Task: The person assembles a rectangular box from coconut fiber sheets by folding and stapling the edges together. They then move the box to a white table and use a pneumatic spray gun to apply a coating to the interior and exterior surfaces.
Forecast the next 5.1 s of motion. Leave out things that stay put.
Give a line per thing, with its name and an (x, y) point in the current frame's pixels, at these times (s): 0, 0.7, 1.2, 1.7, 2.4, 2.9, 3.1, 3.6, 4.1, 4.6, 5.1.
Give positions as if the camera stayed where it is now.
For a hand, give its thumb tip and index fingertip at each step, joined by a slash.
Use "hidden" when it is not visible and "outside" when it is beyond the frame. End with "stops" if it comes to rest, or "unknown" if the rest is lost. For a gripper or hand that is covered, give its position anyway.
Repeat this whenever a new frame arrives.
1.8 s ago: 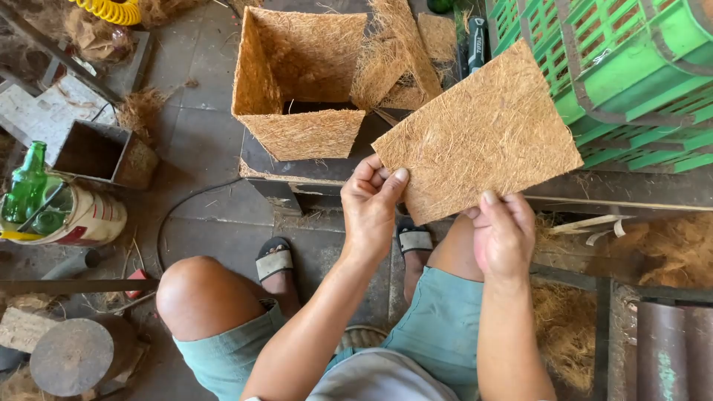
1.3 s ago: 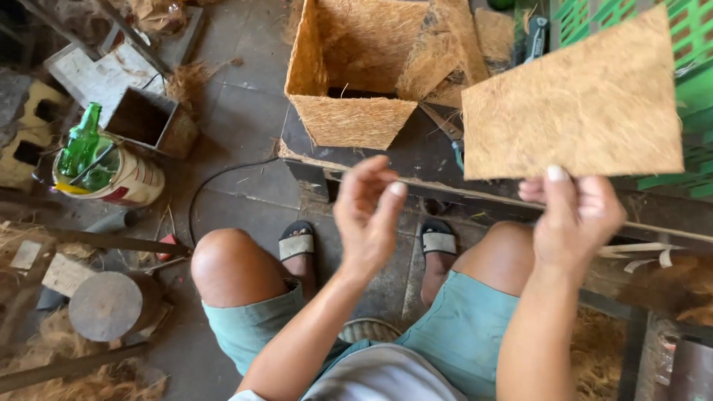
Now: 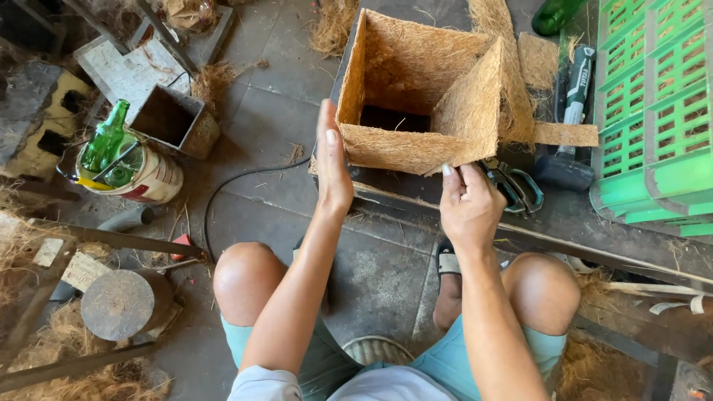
flat coconut fiber panel: (472, 107) (468, 103) (470, 98) (476, 94) (475, 94) (471, 92) (472, 92) (470, 91) (467, 89) stops
left hand: (329, 134)/(325, 103) (437, 157)/(449, 141) (430, 152)/(458, 133) (451, 157)/(466, 147) (453, 149)/(463, 144) (451, 143)/(462, 140) (451, 140)/(461, 140) (456, 140)/(478, 130) (442, 147)/(476, 129) (435, 147)/(475, 130) (433, 156)/(473, 132)
right hand: (449, 168)/(453, 169) (451, 168)/(447, 176) (448, 169)/(446, 171) (433, 168)/(438, 165) (481, 151)/(486, 133) (469, 147)/(480, 130) (468, 146)/(480, 131) (466, 146)/(484, 137) (434, 177)/(436, 179) (424, 175)/(432, 164) (433, 175)/(436, 170)

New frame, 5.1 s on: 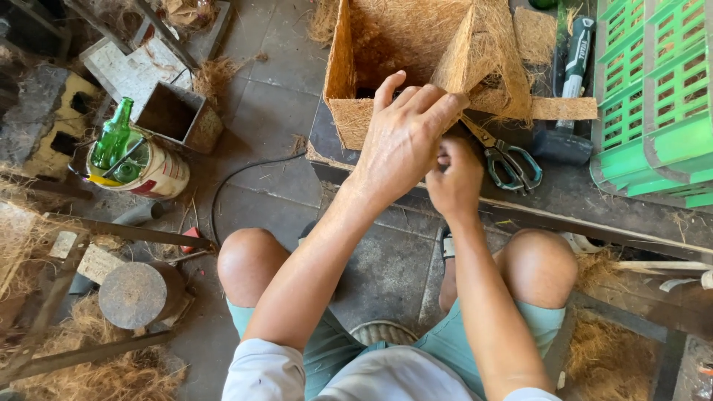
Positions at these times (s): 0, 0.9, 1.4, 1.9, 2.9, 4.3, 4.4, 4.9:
flat coconut fiber panel: (456, 60) (456, 61) (455, 60) (455, 60) (454, 61) (456, 56) (455, 52) (473, 62)
left hand: (424, 131)/(461, 104) (447, 116)/(457, 115) (454, 116)/(456, 113) (453, 117)/(455, 117) (457, 117)/(455, 115) (438, 108)/(465, 95) (438, 121)/(466, 86) (470, 124)/(459, 58)
right hand: (429, 153)/(432, 148) (462, 115)/(460, 120) (446, 138)/(444, 134) (442, 129)/(440, 130) (441, 145)/(432, 156) (433, 159)/(432, 155) (433, 159)/(430, 151) (442, 149)/(446, 133)

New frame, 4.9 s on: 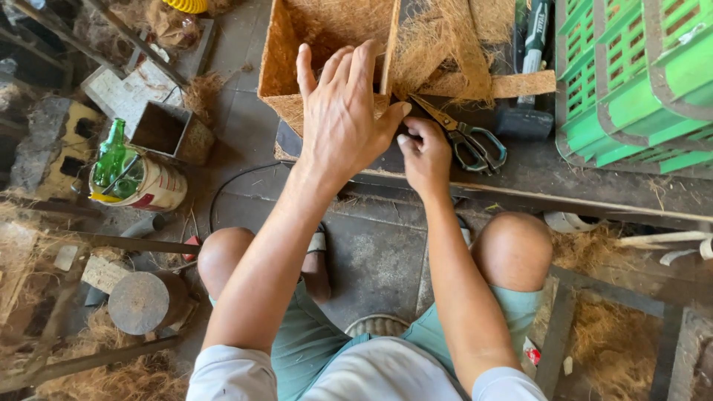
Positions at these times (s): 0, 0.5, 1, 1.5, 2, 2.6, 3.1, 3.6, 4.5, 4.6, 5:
flat coconut fiber panel: (390, 47) (391, 44) (399, 37) (395, 34) (395, 34) (394, 35) (387, 62) (382, 65) stops
left hand: (401, 107)/(374, 44) (414, 76)/(373, 47) (397, 73)/(390, 35) (392, 78)/(389, 36) (391, 76)/(387, 35) (392, 73)/(386, 34) (426, 7)/(402, 56) (400, 35)/(399, 42) (401, 42)/(395, 43) (394, 38)/(395, 46) (393, 35)/(383, 36)
right hand: (402, 137)/(405, 121) outside outside outside outside (395, 23)/(387, 27) (398, 42)/(389, 49) (387, 49)/(379, 43) (387, 48)/(383, 45) (387, 65)/(378, 64) (381, 77)/(376, 78)

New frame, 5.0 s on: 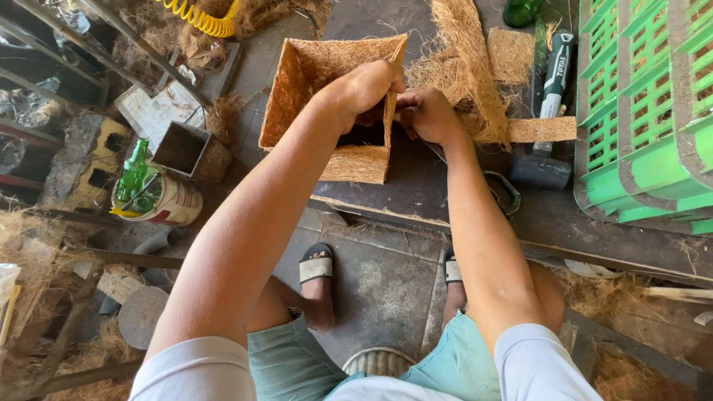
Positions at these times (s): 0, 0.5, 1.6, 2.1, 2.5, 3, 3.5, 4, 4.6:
folded coconut fiber box: (334, 111) (334, 111) (342, 109) (360, 114) (345, 119) (333, 120) (365, 109) (368, 111) (329, 117)
flat coconut fiber panel: (391, 105) (395, 100) (417, 98) (421, 92) (392, 79) (383, 85) (391, 70) (381, 70) (371, 64)
left hand: (398, 85)/(388, 86) (419, 51)/(363, 85) (283, 87)/(309, 70) (288, 115)/(302, 102) (289, 150)/(293, 132) (297, 160)/(281, 128) (327, 167)/(309, 142) (345, 174)/(313, 141) (308, 156)/(313, 131)
right hand: (390, 116)/(385, 117) (423, 113)/(395, 96) (410, 179)/(408, 141) (409, 174)/(417, 142) (400, 132)/(394, 108) (322, 219)/(390, 170) (386, 190)/(423, 147) (429, 181)/(466, 146) (342, 147)/(338, 136)

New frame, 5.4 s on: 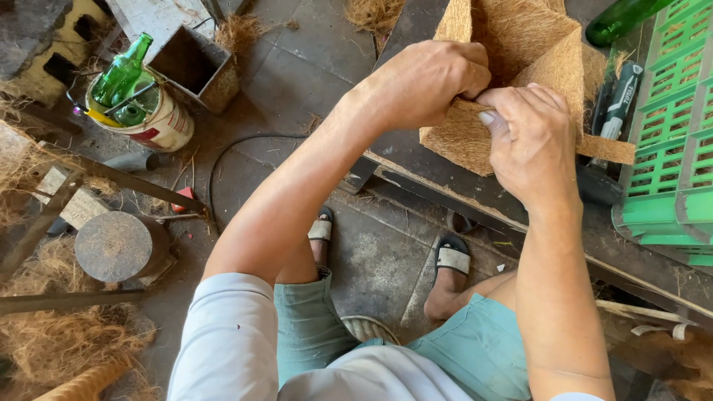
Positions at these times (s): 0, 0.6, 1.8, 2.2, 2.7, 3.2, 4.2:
folded coconut fiber box: (504, 84) (503, 83) (506, 84) (504, 88) (491, 79) (459, 74) (479, 73)
flat coconut fiber panel: (518, 36) (514, 38) (517, 32) (511, 37) (482, 34) (415, 30) (432, 35)
left hand: (446, 90)/(454, 100) (466, 53)/(435, 51) (449, 108)/(456, 100) (479, 112)/(484, 72) (420, 46)/(426, 38) (409, 105)/(393, 72) (481, 119)/(505, 125)
right hand: (492, 114)/(482, 110) (491, 113)/(482, 109) (482, 113)/(508, 75) (482, 185)/(517, 155) (485, 159)/(487, 158) (479, 116)/(485, 87) (508, 145)/(515, 141)

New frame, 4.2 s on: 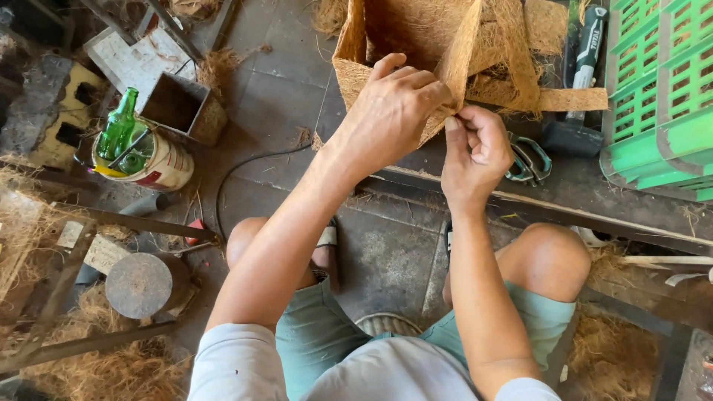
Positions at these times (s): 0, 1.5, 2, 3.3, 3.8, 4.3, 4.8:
folded coconut fiber box: (407, 56) (400, 51) (402, 52) (398, 48) (405, 38) (395, 39) (394, 40)
flat coconut fiber panel: (352, 31) (347, 31) (350, 29) (345, 29) (354, 2) (340, 9) (338, 13)
left hand: (421, 99)/(446, 100) (402, 90)/(417, 98) (413, 86)/(421, 94) (403, 93)/(405, 101) (416, 131)/(421, 112) (415, 124)/(414, 108) (418, 122)/(414, 106)
right hand: (452, 118)/(460, 113) (433, 126)/(438, 124) (435, 123)/(438, 126) (423, 129)/(428, 130) (412, 130)/(425, 123) (410, 128)/(420, 119) (411, 126)/(420, 128)

